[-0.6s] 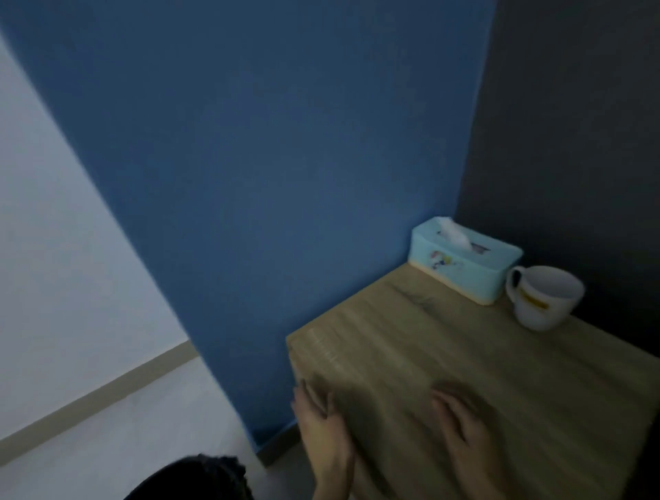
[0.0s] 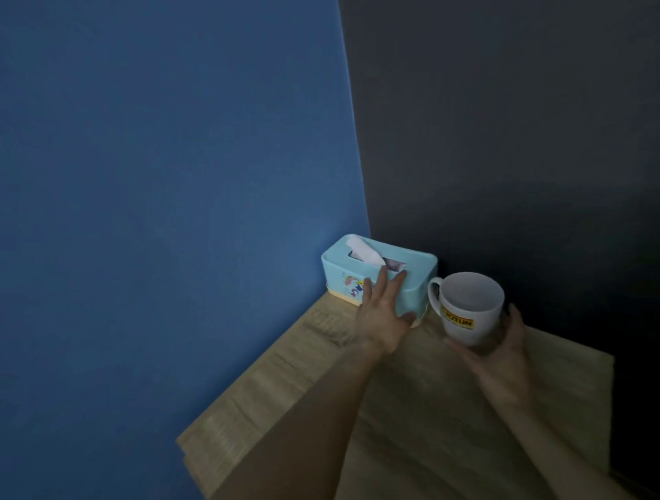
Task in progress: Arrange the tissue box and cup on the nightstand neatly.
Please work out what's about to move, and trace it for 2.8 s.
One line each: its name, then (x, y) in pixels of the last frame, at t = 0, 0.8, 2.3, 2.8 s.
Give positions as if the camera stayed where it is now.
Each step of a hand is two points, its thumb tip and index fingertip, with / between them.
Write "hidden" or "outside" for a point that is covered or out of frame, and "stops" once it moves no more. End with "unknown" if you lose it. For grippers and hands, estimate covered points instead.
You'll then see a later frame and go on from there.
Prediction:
white mug with yellow label: (470, 307) (474, 299) (467, 297) (466, 292)
left hand: (413, 310)/(401, 268) (409, 302)/(405, 271) (415, 290)/(406, 265) (412, 290)/(408, 263)
right hand: (446, 342)/(508, 301) (452, 320)/(500, 292) (449, 324)/(496, 294) (459, 321)/(498, 296)

